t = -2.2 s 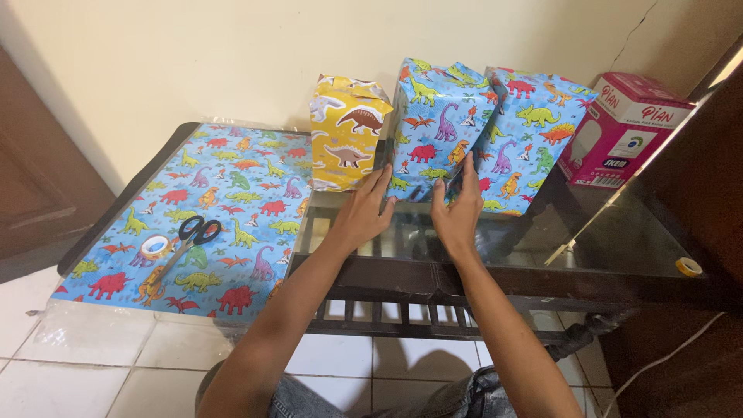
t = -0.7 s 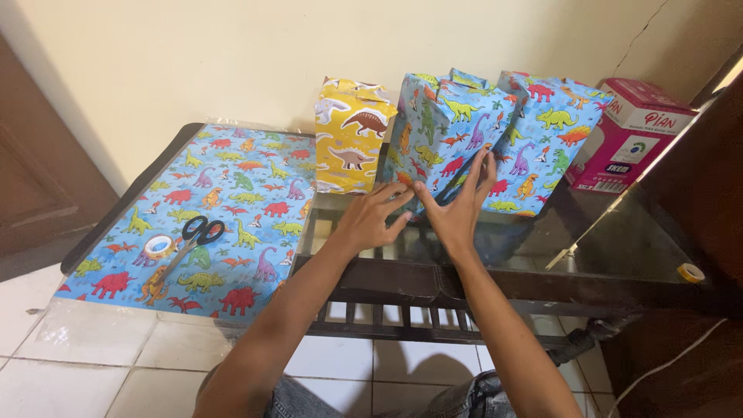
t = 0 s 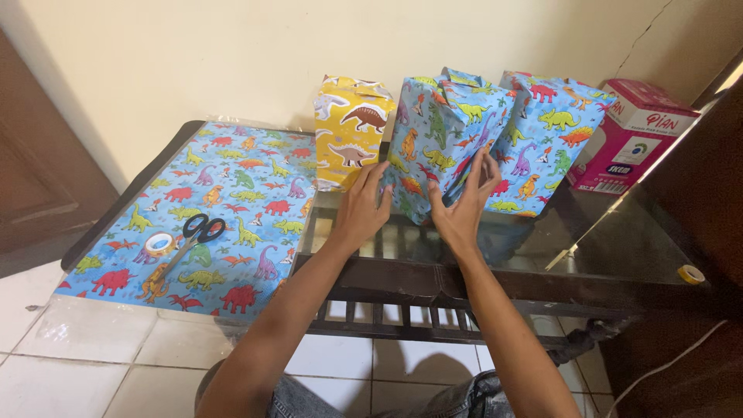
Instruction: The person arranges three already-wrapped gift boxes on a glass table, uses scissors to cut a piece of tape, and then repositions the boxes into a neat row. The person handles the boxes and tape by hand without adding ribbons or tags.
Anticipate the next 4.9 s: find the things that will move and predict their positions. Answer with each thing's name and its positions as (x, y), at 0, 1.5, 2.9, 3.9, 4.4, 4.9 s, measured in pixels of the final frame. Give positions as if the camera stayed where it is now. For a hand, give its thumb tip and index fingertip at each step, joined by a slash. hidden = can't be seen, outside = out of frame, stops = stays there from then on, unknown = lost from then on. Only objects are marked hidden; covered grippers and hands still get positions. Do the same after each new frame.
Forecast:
left hand: (388, 188)/(386, 162) (397, 201)/(392, 164) (399, 197)/(387, 154) (397, 196)/(389, 156) (401, 199)/(393, 158) (410, 214)/(420, 181)
right hand: (430, 181)/(485, 147) (456, 175)/(490, 151) (468, 177)/(487, 154) (453, 172)/(473, 156) (450, 174)/(475, 155) (432, 176)/(484, 155)

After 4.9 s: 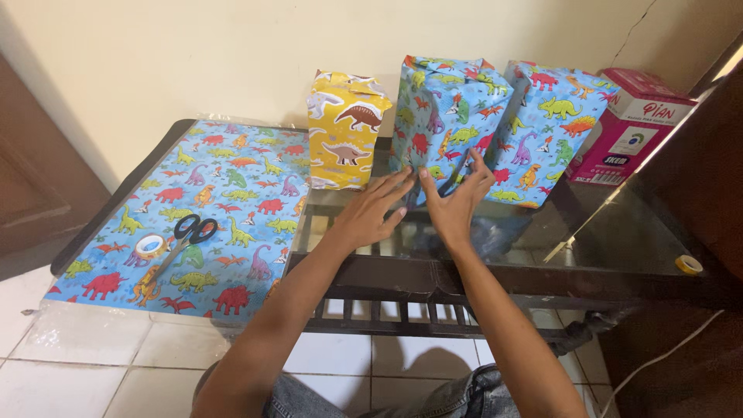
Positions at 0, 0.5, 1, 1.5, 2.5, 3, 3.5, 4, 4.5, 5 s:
left hand: (404, 212)/(413, 179) (397, 199)/(395, 159) (394, 197)/(386, 158) (397, 201)/(387, 156) (403, 227)/(418, 180) (397, 202)/(389, 157) (394, 197)/(385, 153) (394, 198)/(386, 156) (394, 199)/(382, 156) (393, 195)/(380, 153)
right hand: (425, 173)/(476, 150) (448, 173)/(476, 151) (462, 173)/(471, 149) (457, 172)/(469, 152) (427, 175)/(481, 152) (444, 174)/(479, 151) (465, 172)/(486, 150) (457, 170)/(473, 150) (451, 167)/(468, 145) (448, 164)/(468, 144)

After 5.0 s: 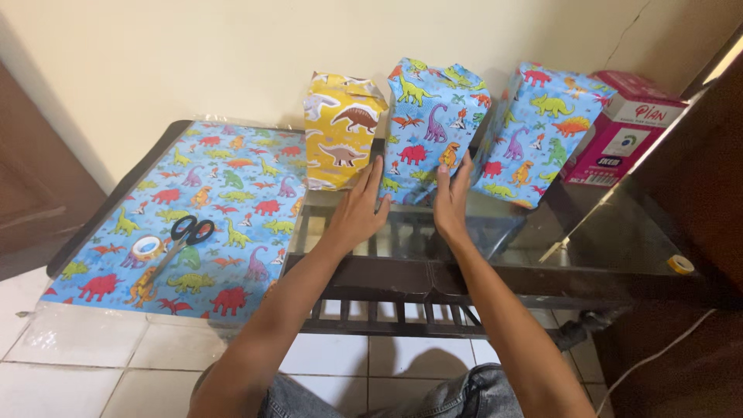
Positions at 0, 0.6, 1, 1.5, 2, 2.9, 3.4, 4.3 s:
left hand: (389, 196)/(376, 154) (384, 160)/(383, 139) (386, 176)/(378, 159) (389, 178)/(380, 161) (362, 161)/(355, 153) (324, 147)/(315, 135) (325, 148)/(310, 134) (335, 151)/(320, 138)
right hand: (444, 165)/(464, 146) (443, 135)/(464, 124) (436, 150)/(462, 138) (431, 154)/(452, 139) (427, 157)/(452, 139) (428, 158)/(439, 150) (433, 152)/(448, 140) (435, 154)/(445, 141)

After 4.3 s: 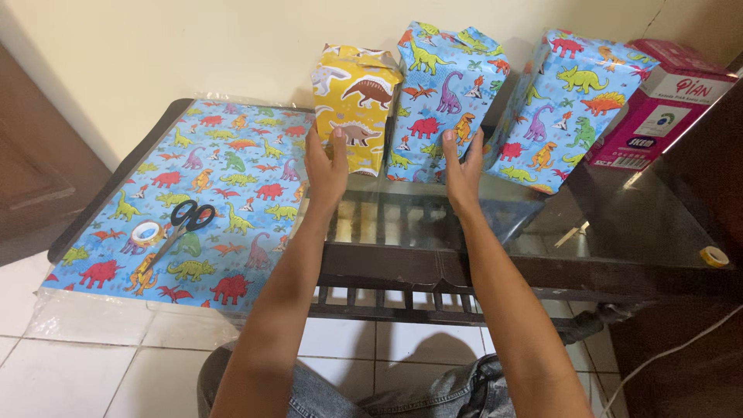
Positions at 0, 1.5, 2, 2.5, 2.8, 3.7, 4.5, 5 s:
left hand: (339, 131)/(324, 117) (336, 132)/(307, 116) (341, 133)/(318, 116) (345, 135)/(313, 113) (347, 137)/(313, 112) (482, 183)/(484, 167) (494, 188)/(484, 149) (494, 196)/(489, 161)
right hand: (449, 133)/(459, 120) (462, 131)/(482, 114) (450, 132)/(461, 122) (450, 134)/(474, 118) (449, 143)/(476, 124) (497, 169)/(501, 165) (566, 135)/(592, 135) (560, 139)/(590, 137)

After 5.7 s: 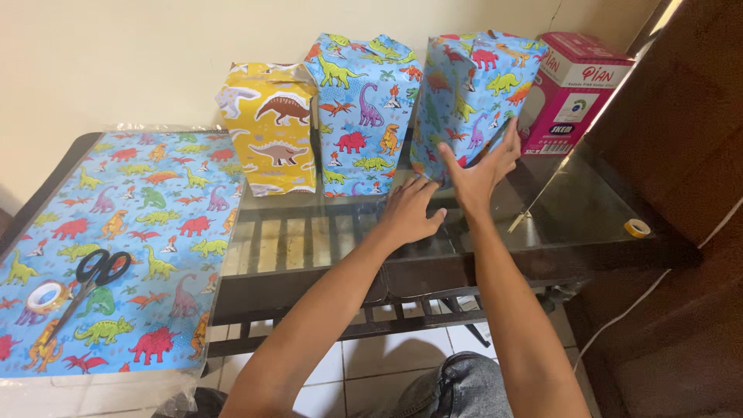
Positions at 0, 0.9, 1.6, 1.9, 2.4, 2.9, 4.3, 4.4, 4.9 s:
left hand: (443, 214)/(436, 185) (440, 202)/(434, 165) (444, 193)/(438, 165) (445, 192)/(425, 148) (449, 196)/(431, 150) (450, 209)/(446, 156) (433, 186)/(408, 147) (434, 186)/(411, 147) (436, 188)/(415, 148)
right hand: (442, 146)/(517, 120) (482, 148)/(498, 125) (488, 149)/(484, 132) (488, 147)/(480, 134) (490, 140)/(501, 139) (460, 145)/(513, 121) (503, 145)/(513, 129) (499, 145)/(509, 130) (494, 144)/(505, 143)

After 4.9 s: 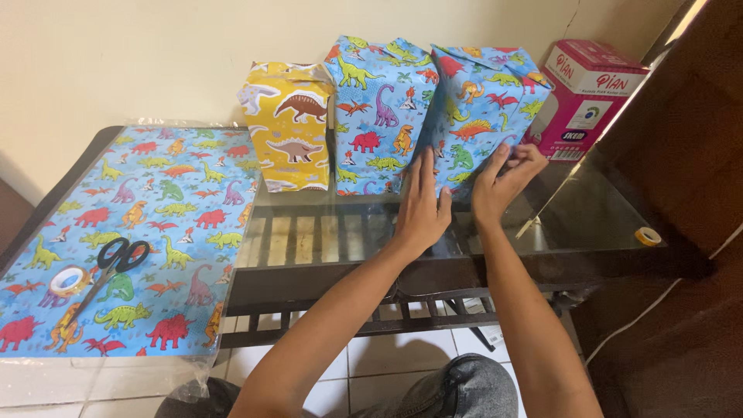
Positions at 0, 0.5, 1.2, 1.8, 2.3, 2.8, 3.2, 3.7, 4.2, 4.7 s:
left hand: (445, 189)/(426, 149) (454, 206)/(452, 157) (449, 194)/(430, 150) (448, 191)/(425, 150) (454, 201)/(435, 151) (452, 195)/(443, 155) (447, 191)/(420, 149) (443, 187)/(421, 151) (444, 188)/(421, 150) (419, 197)/(415, 161)
right hand: (504, 147)/(516, 147) (470, 150)/(521, 134) (516, 150)/(529, 142) (503, 143)/(505, 140) (458, 154)/(515, 129) (487, 143)/(522, 127) (501, 147)/(519, 128) (497, 146)/(508, 126) (496, 143)/(505, 122) (494, 139)/(505, 121)

